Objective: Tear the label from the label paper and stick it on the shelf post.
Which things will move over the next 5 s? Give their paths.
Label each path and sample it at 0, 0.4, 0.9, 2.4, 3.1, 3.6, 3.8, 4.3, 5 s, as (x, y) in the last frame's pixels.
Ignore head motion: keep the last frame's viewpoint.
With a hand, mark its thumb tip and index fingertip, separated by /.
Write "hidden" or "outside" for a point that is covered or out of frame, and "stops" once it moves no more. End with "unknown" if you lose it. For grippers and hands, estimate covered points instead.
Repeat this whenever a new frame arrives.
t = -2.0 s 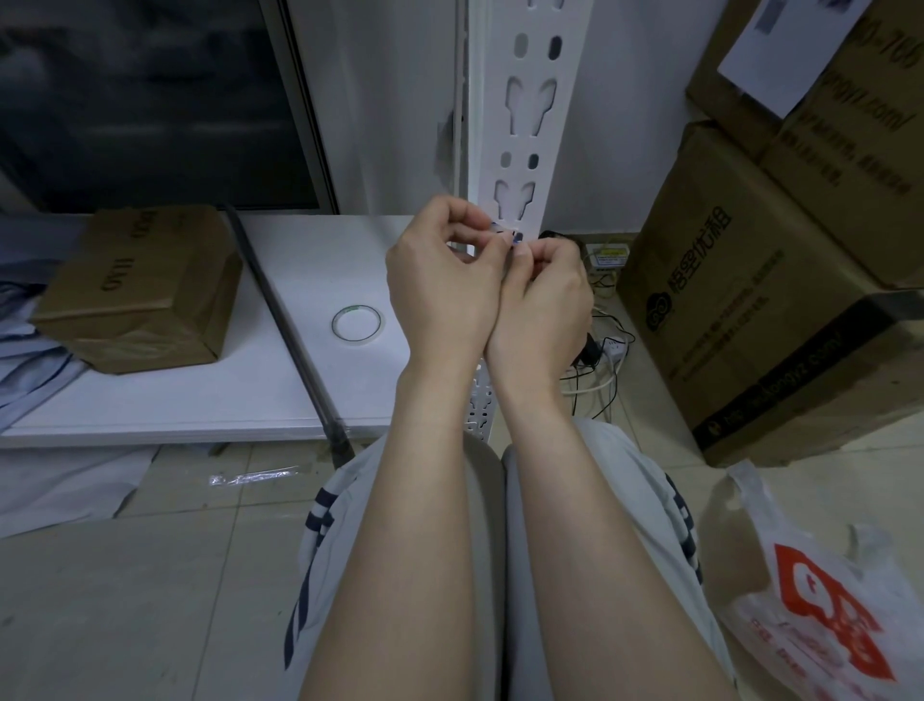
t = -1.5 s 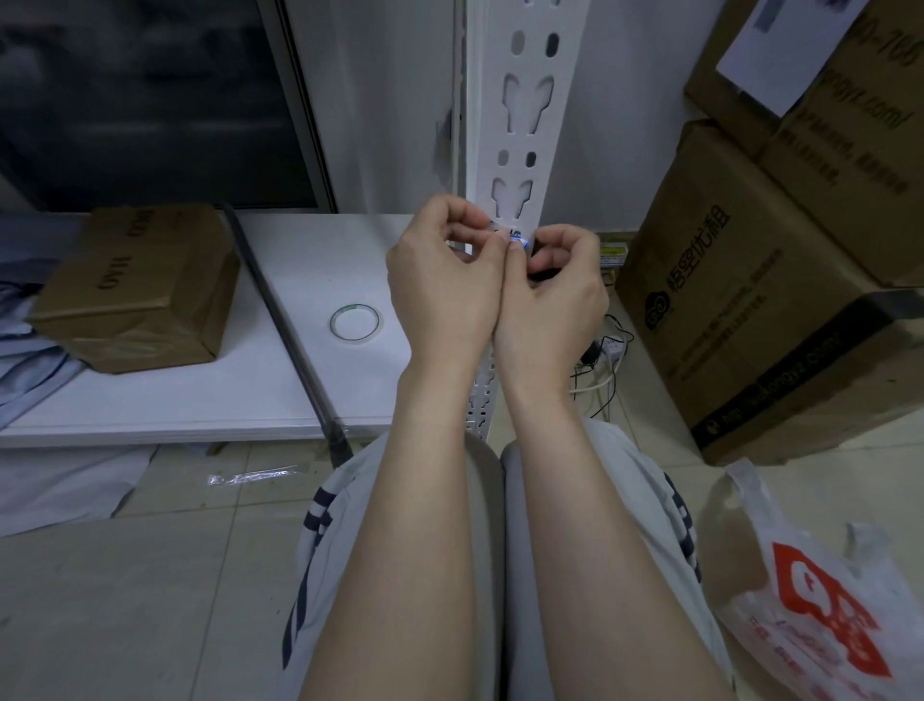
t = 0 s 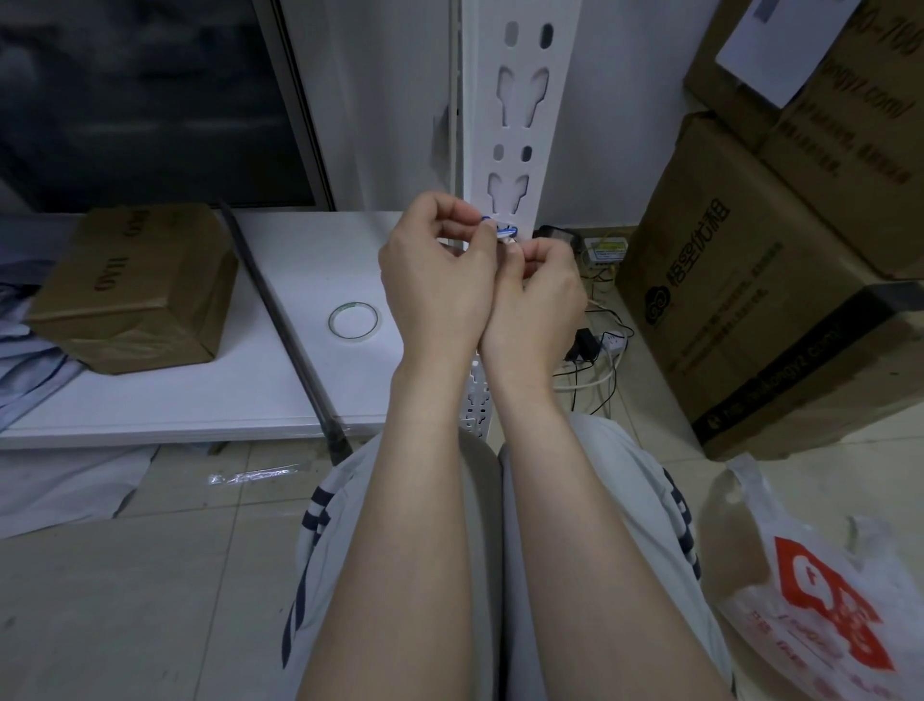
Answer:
blue-bordered white label scrap: (504, 231) (507, 231) (505, 226) (518, 219) (515, 214) (519, 215) (525, 220) (524, 227) (521, 238)
left hand: (486, 222)/(478, 219) (488, 222)/(480, 221) (485, 227)/(482, 217) (501, 220)/(513, 221) (494, 222)/(503, 227) (506, 227)/(518, 221) (511, 225)/(515, 219) (512, 239)/(520, 223) (516, 246)/(525, 224)
right hand: (517, 244)/(512, 252) (530, 249)/(524, 249) (518, 241)/(513, 245) (523, 229)/(516, 228) (514, 230)/(515, 228) (519, 230)/(518, 230) (531, 235)/(518, 228) (522, 238)/(529, 235) (523, 242)/(525, 227)

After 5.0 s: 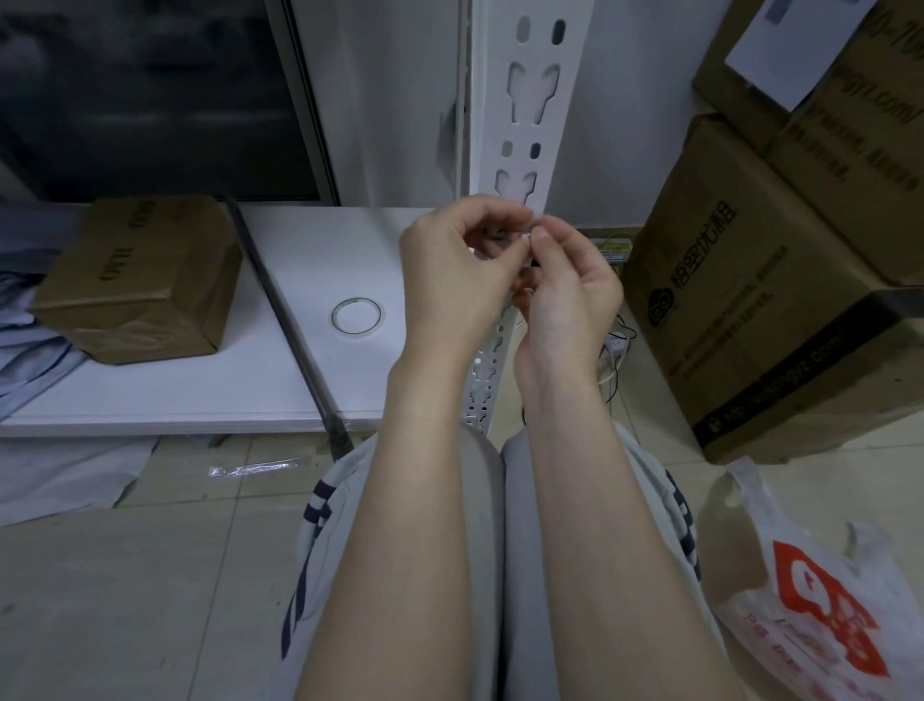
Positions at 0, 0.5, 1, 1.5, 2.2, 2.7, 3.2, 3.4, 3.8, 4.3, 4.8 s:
blue-bordered white label scrap: (527, 236) (534, 217) hidden hidden hidden hidden hidden hidden hidden hidden hidden
left hand: (522, 244)/(531, 222) (525, 216)/(526, 210) outside unknown
right hand: (529, 240)/(531, 225) (543, 231)/(523, 223) outside unknown

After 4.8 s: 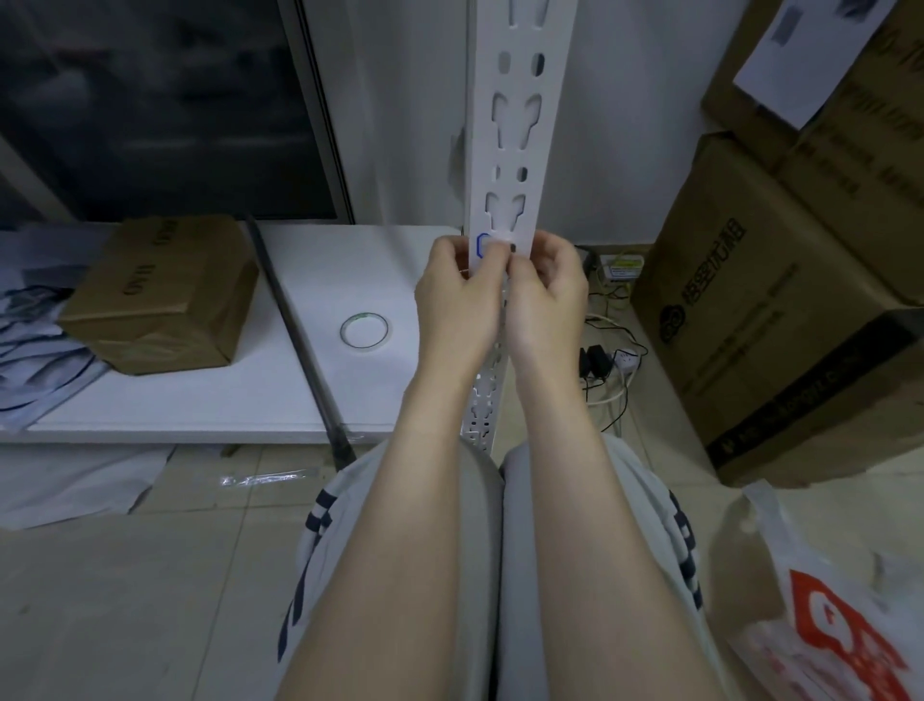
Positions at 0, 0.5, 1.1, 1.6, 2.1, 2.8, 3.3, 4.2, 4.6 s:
left hand: (496, 239)/(487, 249) (510, 242)/(490, 255) (531, 224)/(507, 248) (508, 228)/(486, 258) (501, 241)/(485, 257) (502, 238)/(484, 263) (490, 251)/(477, 260) (493, 244)/(480, 257) (507, 252)/(464, 256)
right hand: (504, 255)/(512, 233) (529, 242)/(495, 241) (550, 277)/(516, 269) (520, 244)/(498, 243) (534, 240)/(508, 243) stops

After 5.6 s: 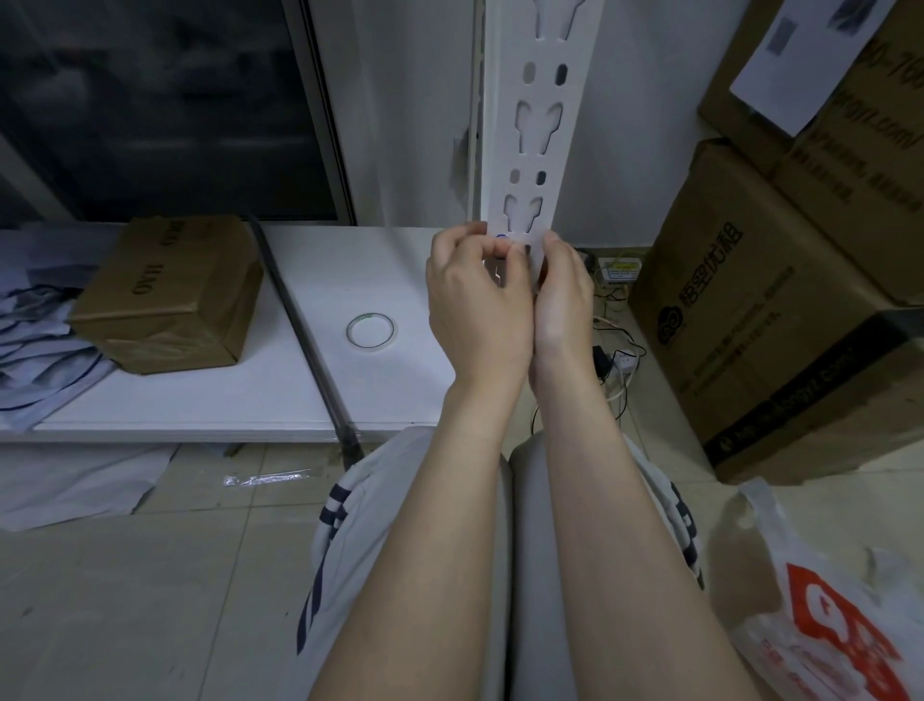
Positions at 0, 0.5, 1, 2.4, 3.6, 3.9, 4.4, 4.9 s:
left hand: (507, 242)/(513, 249) (503, 251)/(510, 258) (492, 256)/(482, 246) (497, 238)/(500, 245) (498, 234)/(499, 245) (498, 232)/(499, 243) (492, 236)/(498, 245) (475, 235)/(497, 257)
right hand: (542, 243)/(520, 240) (541, 245)/(519, 245) (524, 261)/(537, 256) (522, 246)/(521, 251) (521, 245)/(523, 249) (520, 246)/(522, 250) (516, 243)/(518, 250) (520, 252)/(531, 244)

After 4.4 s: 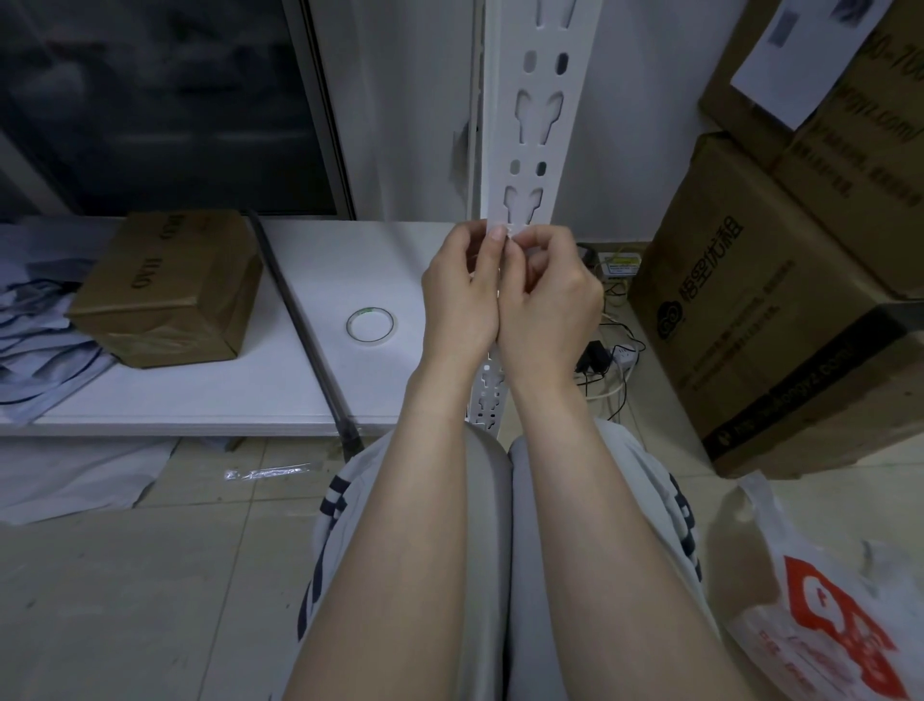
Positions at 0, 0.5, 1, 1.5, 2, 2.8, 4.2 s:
left hand: (492, 228)/(498, 237) (475, 227)/(498, 250) stops

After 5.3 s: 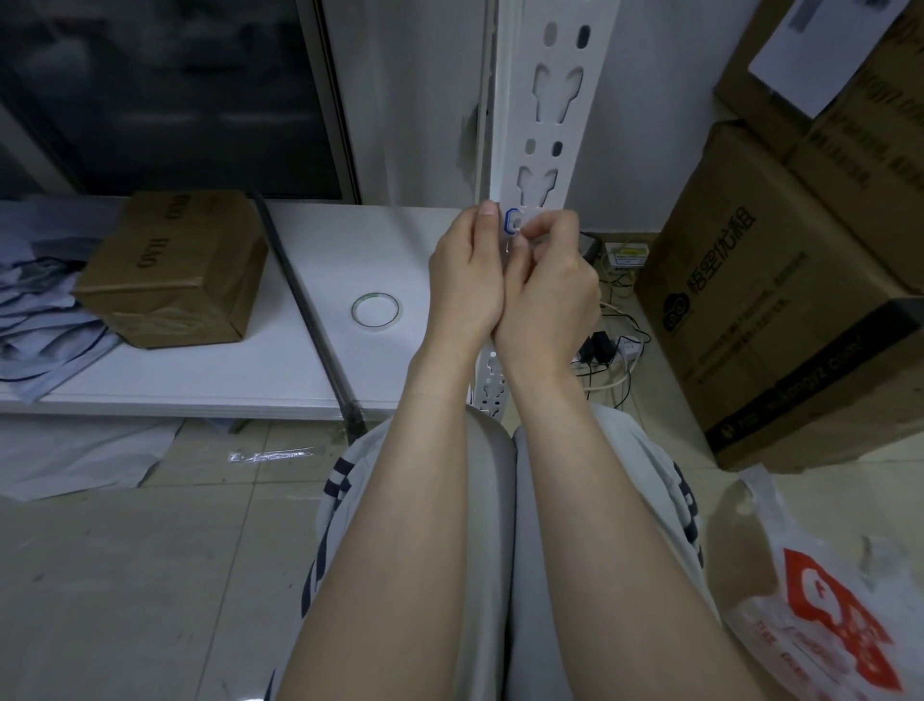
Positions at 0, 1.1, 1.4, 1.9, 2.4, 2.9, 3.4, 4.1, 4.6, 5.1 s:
white label scrap with black writing: (517, 225) (515, 232) (513, 240) (497, 231) (497, 228) (498, 229) (499, 224) (490, 230) (500, 227) (501, 226)
left hand: (482, 206)/(510, 236) (486, 209)/(510, 238) (487, 209)/(511, 238) (448, 211)/(479, 228) (484, 234)/(489, 223) (497, 238)/(490, 222) (496, 229)/(490, 222) (480, 233)/(484, 235) (486, 232)/(494, 235) (496, 235)/(488, 230)
right hand: (528, 234)/(527, 234) (521, 235)/(526, 240) (520, 238)/(527, 246) (504, 234)/(505, 242) (513, 233)/(499, 242) (519, 234)/(497, 247) (528, 224)/(490, 270) (515, 243)/(492, 243) (501, 241)/(500, 241) (512, 250)/(500, 232)

